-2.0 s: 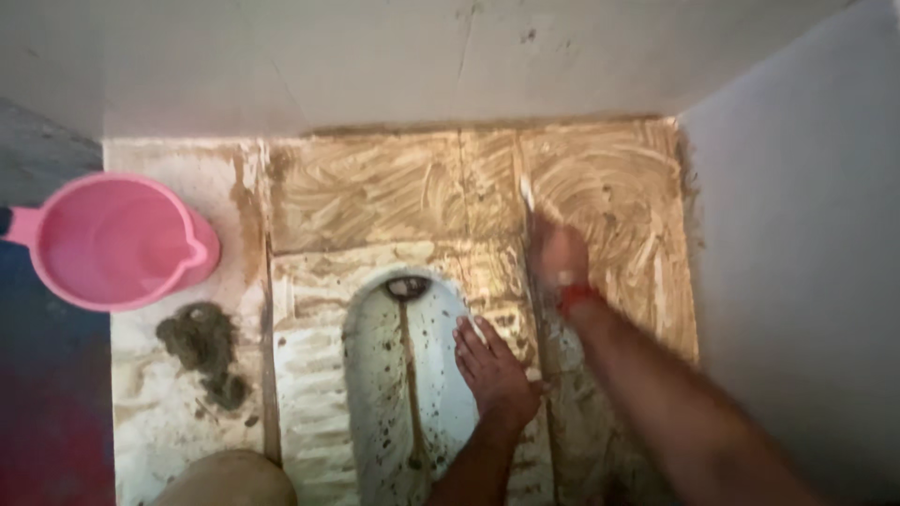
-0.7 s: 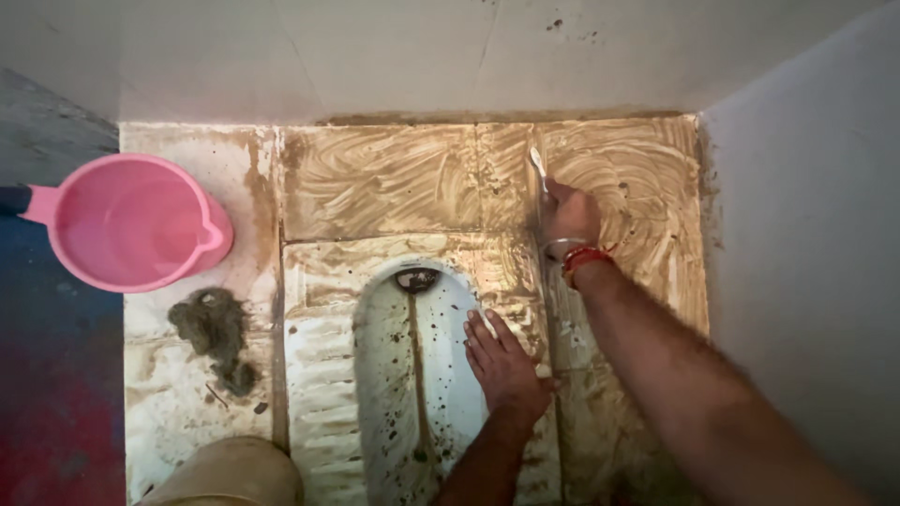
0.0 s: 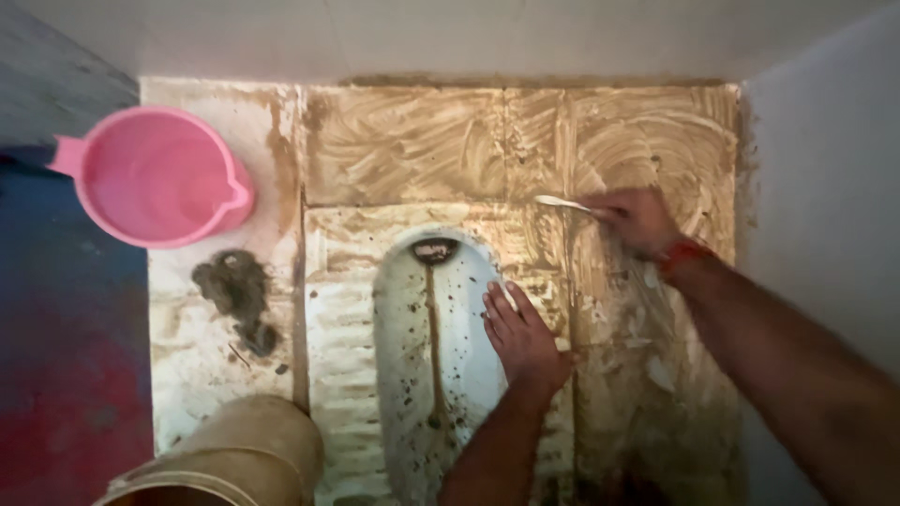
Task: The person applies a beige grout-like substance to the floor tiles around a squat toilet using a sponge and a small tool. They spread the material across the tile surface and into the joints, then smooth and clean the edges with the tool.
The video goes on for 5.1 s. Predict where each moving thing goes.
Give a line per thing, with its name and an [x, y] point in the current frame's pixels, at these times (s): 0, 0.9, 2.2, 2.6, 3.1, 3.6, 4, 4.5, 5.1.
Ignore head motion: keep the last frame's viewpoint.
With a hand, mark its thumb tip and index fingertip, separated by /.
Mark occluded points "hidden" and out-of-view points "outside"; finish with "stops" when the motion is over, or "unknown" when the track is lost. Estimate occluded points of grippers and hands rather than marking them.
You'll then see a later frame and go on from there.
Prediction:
white-headed toothbrush: [568, 204] [538, 199] [478, 207] [467, 200] [505, 163] [510, 137] [510, 168] [538, 123] [523, 102]
left hand: [584, 353]/[506, 287] [582, 351]/[505, 283] [417, 203]/[415, 187] [420, 201]/[418, 173] [416, 209]/[417, 186] [419, 206]/[417, 175] stops
right hand: [591, 215]/[581, 200] [557, 204]/[545, 197] [514, 208]/[500, 203] [500, 211]/[489, 199] [504, 190]/[504, 182] [516, 163]/[517, 152] [519, 200]/[519, 187] [563, 139]/[559, 135] [541, 106]/[544, 102]

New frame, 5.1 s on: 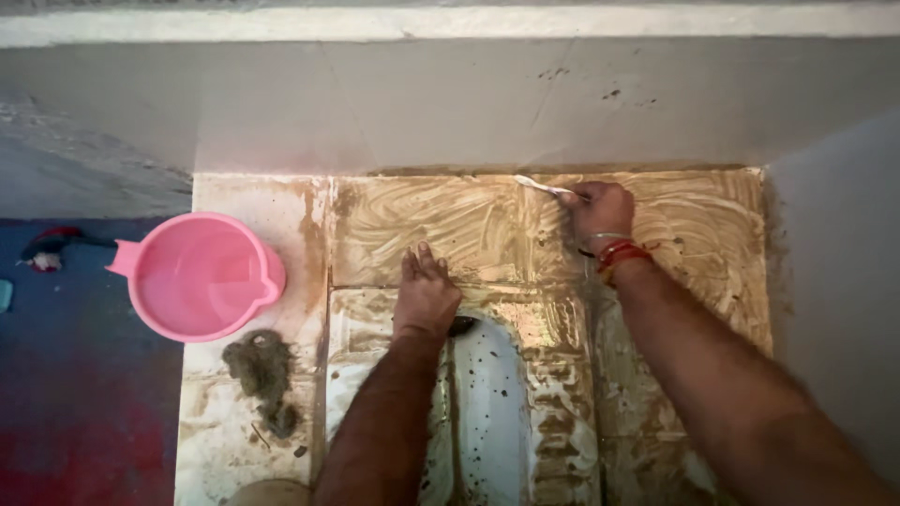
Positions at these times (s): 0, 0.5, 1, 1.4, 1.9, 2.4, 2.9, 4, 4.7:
white-headed toothbrush: [544, 188] [519, 187] [489, 185] [549, 179] [541, 182] [563, 179] [583, 181] [675, 187] [719, 186]
right hand: [562, 193]/[565, 188] [534, 198]/[537, 200] [518, 185]/[523, 182] [570, 181]/[581, 176] [569, 189]/[569, 183] [580, 182]/[586, 177] [611, 181]/[613, 173] [623, 202]/[624, 203] [673, 208]/[673, 214]

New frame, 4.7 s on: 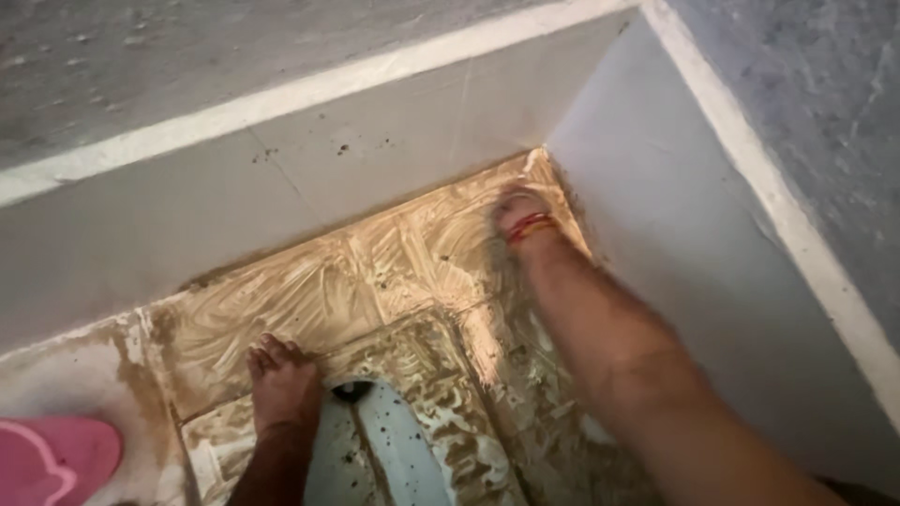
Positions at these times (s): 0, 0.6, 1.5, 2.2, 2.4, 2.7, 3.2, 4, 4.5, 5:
white-headed toothbrush: [529, 170] [552, 175] [555, 187] [574, 219] [586, 250] [575, 215] [571, 210] [585, 241] [584, 244] [571, 216]
left hand: [305, 368]/[286, 342] [484, 437]/[434, 367] [494, 444]/[434, 372] [497, 435]/[435, 364] [496, 437]/[434, 367] [492, 435]/[435, 360] [492, 438]/[434, 364] stops
right hand: [503, 202]/[506, 206] [561, 201]/[563, 212] [564, 212]/[574, 229] [580, 244]/[591, 259] [582, 263]/[590, 274] [574, 248]/[579, 266] [580, 236]/[585, 250] [587, 262]/[595, 277] [591, 269]/[595, 284] [571, 232]/[580, 246]

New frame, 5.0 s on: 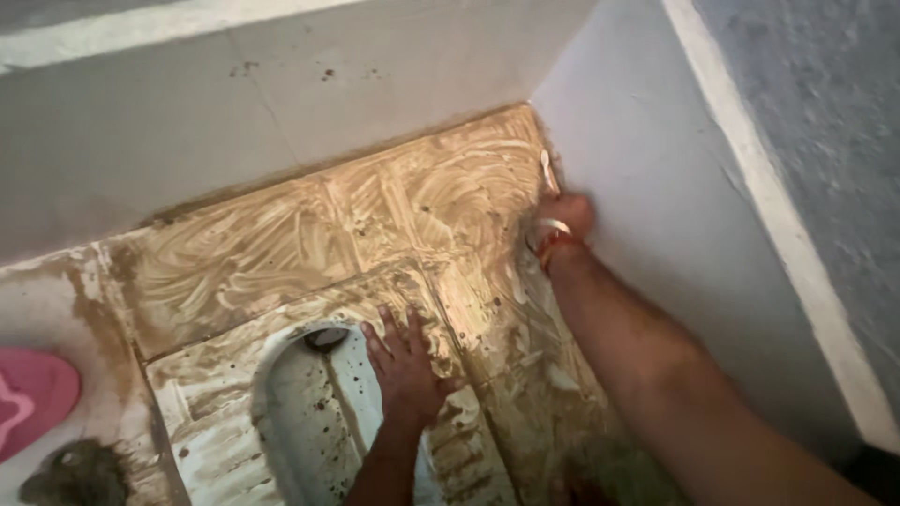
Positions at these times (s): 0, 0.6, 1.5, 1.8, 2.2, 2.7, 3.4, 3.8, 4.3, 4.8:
white-headed toothbrush: [548, 174] [540, 146] [434, 139] [431, 142] [428, 140] [433, 146] [445, 154] [454, 157] [433, 157] hidden
left hand: [469, 381]/[405, 308] [448, 282]/[389, 215] [437, 284]/[386, 197] [437, 283]/[385, 198] stops
right hand: [547, 191]/[555, 206] [542, 171]/[545, 155] [448, 135]/[444, 130] [440, 139]/[434, 132] [442, 136]/[434, 132] [439, 145]/[441, 145] [454, 177]/[457, 157] [475, 175]/[463, 147] [432, 165]/[431, 159] [411, 163]/[412, 169]

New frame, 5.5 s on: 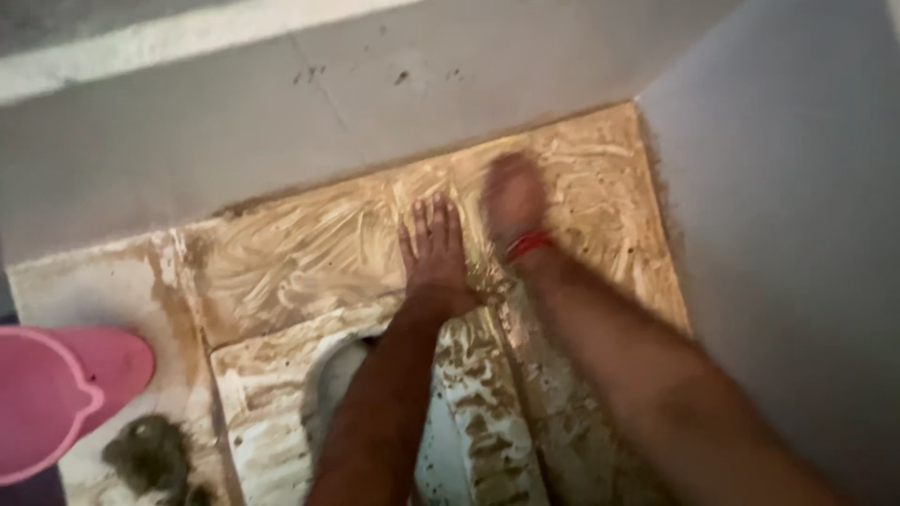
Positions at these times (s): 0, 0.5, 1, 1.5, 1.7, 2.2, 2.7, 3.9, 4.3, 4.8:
white-headed toothbrush: hidden [465, 173] hidden hidden hidden hidden [504, 228] [535, 404] [548, 452] [549, 442]
left hand: [500, 303]/[447, 206] [501, 308]/[449, 206] [501, 308]/[449, 207] [501, 303]/[450, 204] [500, 301]/[451, 201] [501, 305]/[447, 205] [494, 310]/[462, 245] [525, 451]/[482, 339] [513, 454]/[484, 336] [517, 455]/[486, 332]
right hand: [498, 169]/[495, 171] [493, 176]/[484, 173] [496, 164]/[494, 168] [520, 153]/[518, 154] [524, 150]/[522, 151] [521, 187]/[513, 189] [512, 249]/[505, 237] [531, 412]/[529, 413] [552, 462]/[555, 459] [544, 460]/[542, 444]

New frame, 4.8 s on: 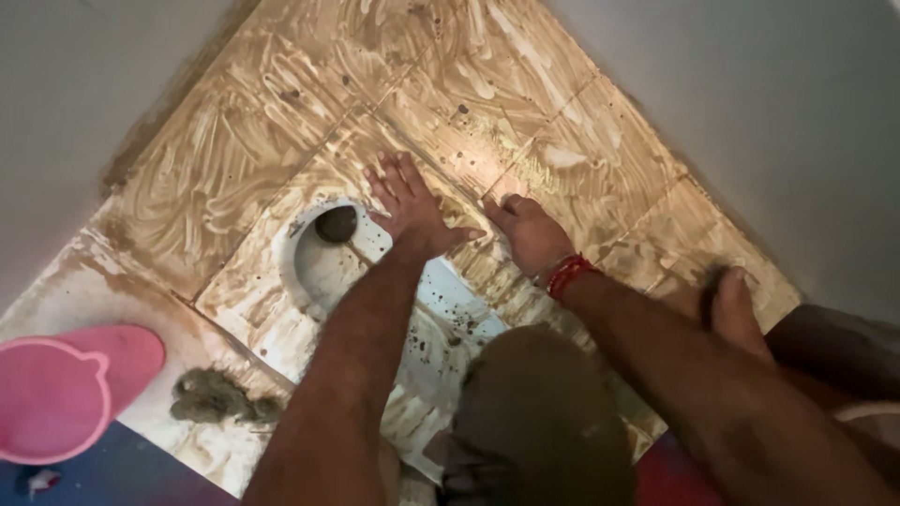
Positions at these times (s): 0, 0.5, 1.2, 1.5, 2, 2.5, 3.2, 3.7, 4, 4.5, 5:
white-headed toothbrush: [489, 205] [493, 217] [491, 225] [504, 223] [494, 217] [489, 212] [481, 204] [479, 209] [479, 202] [470, 191] [465, 181]
left hand: [479, 237]/[397, 154] [476, 235]/[396, 154] [458, 220]/[415, 200] [461, 213]/[424, 191] [462, 211]/[425, 187] [458, 216]/[421, 189] [461, 219]/[416, 204] stops
right hand: [488, 217]/[489, 213] [494, 207]/[511, 230] [500, 223]/[514, 241] [520, 243]/[505, 222] [504, 230]/[494, 218] [500, 224]/[484, 197] [495, 217]/[491, 203] [488, 219]/[486, 206] [483, 213]/[478, 197] [476, 200]/[472, 192] [477, 198]/[474, 190]

